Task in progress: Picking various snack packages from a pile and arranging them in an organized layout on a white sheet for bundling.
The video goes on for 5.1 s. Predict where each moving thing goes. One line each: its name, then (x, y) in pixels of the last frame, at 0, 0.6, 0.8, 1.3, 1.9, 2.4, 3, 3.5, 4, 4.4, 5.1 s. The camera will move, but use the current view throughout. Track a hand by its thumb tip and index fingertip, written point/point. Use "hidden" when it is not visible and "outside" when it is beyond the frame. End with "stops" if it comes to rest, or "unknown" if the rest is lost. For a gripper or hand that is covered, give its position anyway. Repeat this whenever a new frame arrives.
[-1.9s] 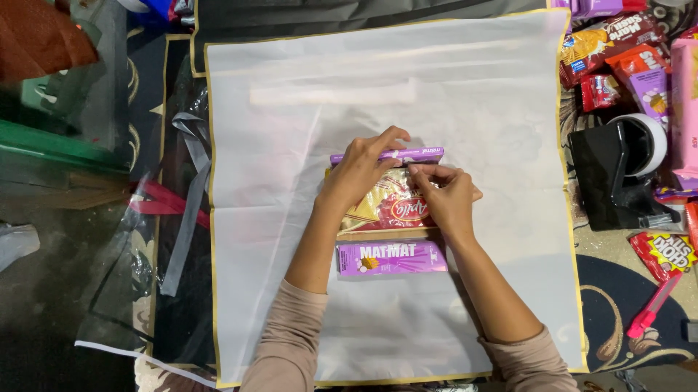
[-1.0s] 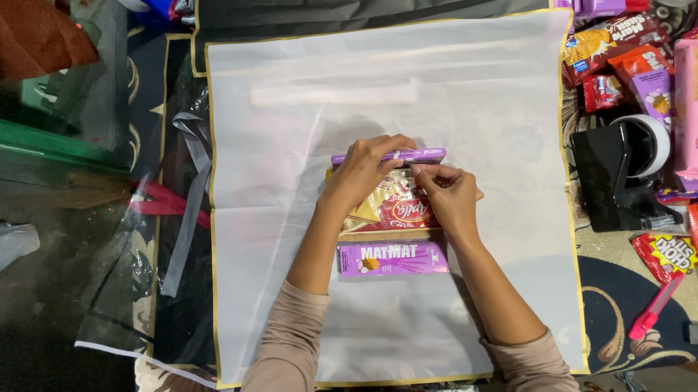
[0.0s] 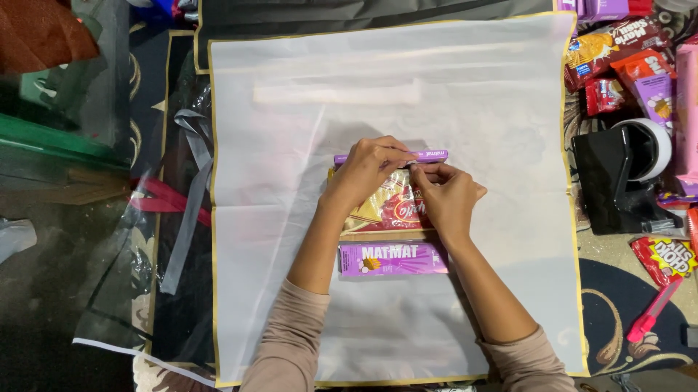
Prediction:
purple Matmat box: (393, 259) (393, 259) (393, 259) (393, 259) (393, 259) (393, 250) (391, 239) stops
left hand: (403, 162)/(414, 161) (402, 162)/(414, 161) (403, 164)/(415, 159) (404, 165)/(413, 165) (396, 155)/(404, 148) (379, 150)/(387, 142) (403, 183)/(412, 169) (351, 254)/(338, 226) (349, 246)/(344, 239) (348, 245)/(344, 238) (346, 244)/(350, 224)
right hand: (411, 168)/(415, 174) (410, 173)/(424, 176) (414, 220)/(428, 184) (421, 228)/(426, 190) (415, 275)/(401, 228) (419, 266)/(405, 244) (421, 249)/(414, 223) (441, 250)/(438, 219) (440, 240)/(443, 226) (441, 238)/(446, 229) (487, 229)/(493, 205)

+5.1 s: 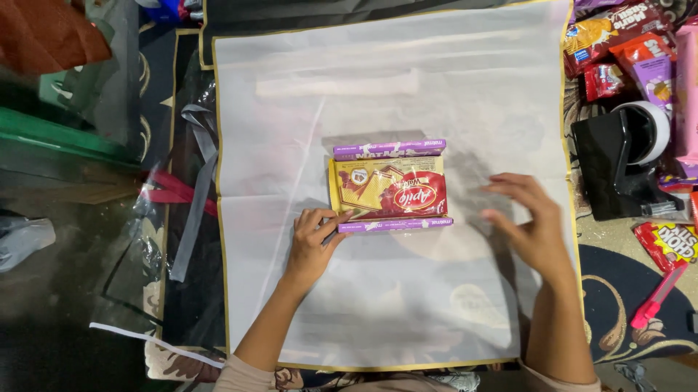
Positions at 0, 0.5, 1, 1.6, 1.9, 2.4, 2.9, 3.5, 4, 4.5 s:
right hand: (484, 213)/(489, 190) (666, 176)/(657, 183) (665, 194)/(660, 204) (648, 232)/(639, 240) (580, 215)/(569, 219) (386, 217)/(388, 215) (388, 216)/(396, 218) (387, 220)/(394, 223) (384, 217)/(390, 211) (386, 208)/(387, 221)

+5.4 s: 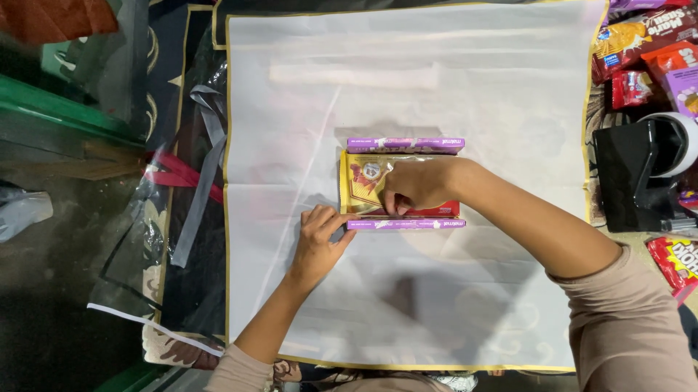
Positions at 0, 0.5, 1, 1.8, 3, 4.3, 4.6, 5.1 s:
left hand: (356, 232)/(355, 222) (356, 232)/(354, 222) (356, 231)/(356, 218) (356, 228)/(346, 223) (357, 229)/(355, 213) (342, 304)/(379, 345) (361, 215)/(360, 194) (353, 173)/(345, 139)
right hand: (396, 215)/(394, 215) (397, 215)/(389, 211) (403, 212)/(401, 215) (394, 231)/(397, 219) (448, 232)/(437, 216) (442, 241)/(436, 203) (444, 234)/(441, 195) (442, 236)/(437, 202)

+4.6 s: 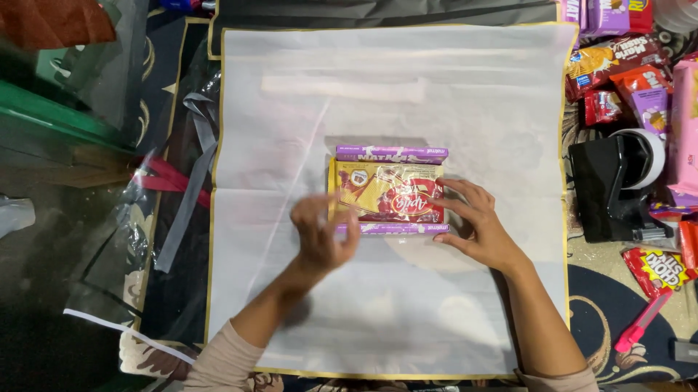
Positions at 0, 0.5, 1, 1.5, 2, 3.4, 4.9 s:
left hand: (349, 222)/(348, 200) (342, 182)/(336, 149) (344, 182)/(337, 150) (350, 185)/(332, 146) (339, 179)/(336, 145) (631, 156)/(623, 112) (638, 190)/(662, 157)
right hand: (431, 243)/(428, 205) (428, 246)/(424, 212) (429, 243)/(424, 212) (428, 249)/(425, 209) (572, 201)/(576, 174) (697, 209)/outside outside

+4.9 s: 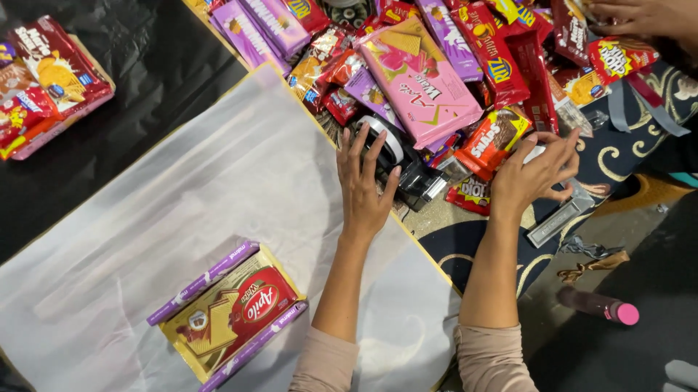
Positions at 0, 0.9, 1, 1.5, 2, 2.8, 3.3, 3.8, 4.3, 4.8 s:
red Ritz chocolate pack: (536, 83) (529, 90) (535, 87) (416, 129) (368, 126) (406, 138) (407, 134) (406, 134) (407, 132) (383, 123)
red Ritz chocolate pack: (490, 52) (490, 52) (490, 52) (490, 52) (490, 52) (490, 52) (501, 68) (503, 85) (523, 121) (411, 130)
left hand: (395, 165)/(384, 134) (395, 164)/(382, 133) (395, 165)/(381, 133) (382, 170)/(386, 142) (382, 160)/(359, 130) (407, 167)/(388, 129) (414, 173)/(389, 125) (414, 174)/(373, 124) (418, 174)/(388, 126) (394, 163)/(378, 127)
right hand: (537, 139)/(546, 136) (542, 138)/(547, 123) (554, 134)/(558, 120) (442, 179)/(435, 181) (478, 183)/(479, 168) (487, 123)/(496, 106) (482, 129)/(490, 116) (494, 120)/(525, 113) (492, 137)/(532, 116) (407, 189)/(414, 156)

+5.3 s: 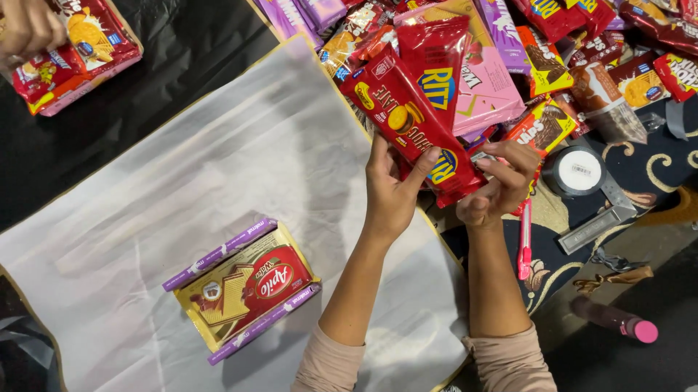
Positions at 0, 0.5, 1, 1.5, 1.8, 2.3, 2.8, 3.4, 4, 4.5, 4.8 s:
red Ritz chocolate pack: (434, 82) (250, 201) outside outside outside stops
red Ritz chocolate pack: (412, 128) (279, 219) (132, 377) (188, 336) (189, 341) (216, 329) (180, 317) (185, 317) (189, 309) (200, 300) (206, 297)
left hand: (439, 151)/(409, 113) (348, 224)/(330, 192) (168, 358)/(168, 301) (203, 312)/(215, 288) (230, 303)/(236, 285) (238, 317)/(230, 289) (205, 298)/(209, 288) (208, 295)/(210, 279) (208, 298)/(207, 281) (214, 297)/(209, 278) (221, 293)/(215, 276)
right hand: (474, 209)/(479, 164) (471, 201)/(469, 178) outside outside (271, 291)/(246, 268) (275, 288)/(263, 271) (263, 261)/(253, 256) (260, 266)/(251, 252) (264, 254)/(255, 249) (274, 245)/(262, 239) (274, 246)/(267, 244)

